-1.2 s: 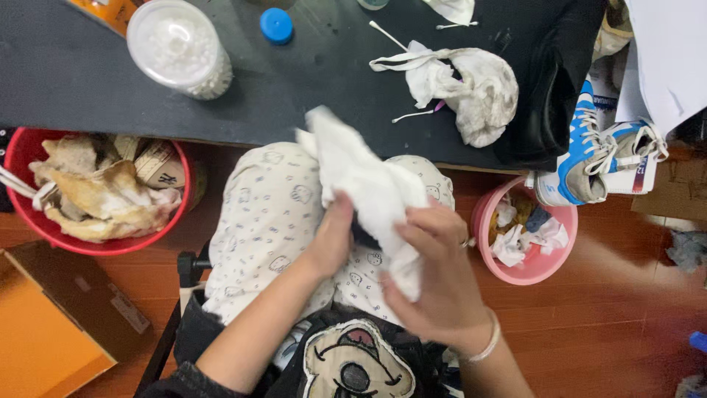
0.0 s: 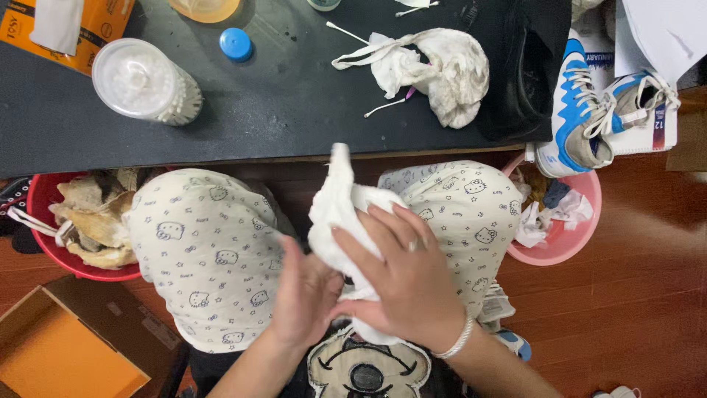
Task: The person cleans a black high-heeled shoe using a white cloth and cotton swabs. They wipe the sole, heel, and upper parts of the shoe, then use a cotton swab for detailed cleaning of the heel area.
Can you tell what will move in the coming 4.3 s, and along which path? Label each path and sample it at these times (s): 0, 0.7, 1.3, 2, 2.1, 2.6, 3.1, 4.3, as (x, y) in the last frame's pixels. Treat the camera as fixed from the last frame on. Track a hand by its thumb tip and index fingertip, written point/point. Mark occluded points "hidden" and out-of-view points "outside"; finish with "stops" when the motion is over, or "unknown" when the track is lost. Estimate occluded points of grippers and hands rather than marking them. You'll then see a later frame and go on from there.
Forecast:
black leather heeled shoe: hidden (347, 278) (297, 324) (342, 328) (337, 332) (329, 223) hidden hidden
clean white cloth: (351, 227) (380, 244) (295, 263) (337, 239) (349, 266) (484, 238) (319, 208) (350, 171)
left hand: (286, 245)/(359, 240) (321, 261)/(340, 250) (295, 296)/(282, 305) (344, 297)/(324, 310) (334, 287)/(329, 297) (280, 224)/(316, 206) (290, 236)/(335, 208) (247, 177)/(348, 169)
right hand: (331, 307)/(337, 232) (335, 226)/(309, 224) (320, 283)/(289, 253) (395, 277)/(374, 265) (402, 304)/(382, 300) (454, 283)/(483, 253) (344, 237)/(339, 191) (322, 234)/(320, 181)

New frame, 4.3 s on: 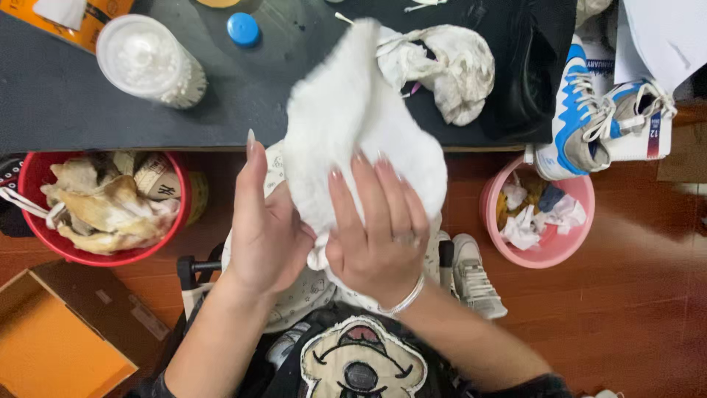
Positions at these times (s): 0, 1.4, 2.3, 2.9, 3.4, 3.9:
black leather heeled shoe: hidden (346, 246) (326, 251) (352, 242) (311, 207) (335, 224)
clean white cloth: (359, 144) (362, 182) (328, 181) (350, 199) (392, 157) hidden
left hand: (249, 147)/(353, 148) (257, 184)/(342, 168) (362, 270)/(358, 210) (368, 269)/(363, 255) (244, 182)/(269, 176) (286, 137)/(309, 125)
right hand: (327, 209)/(327, 154) (333, 107)/(360, 118) (346, 260)/(345, 205) (374, 231)/(350, 195) (412, 165)/(382, 151) (362, 291)/(355, 205)

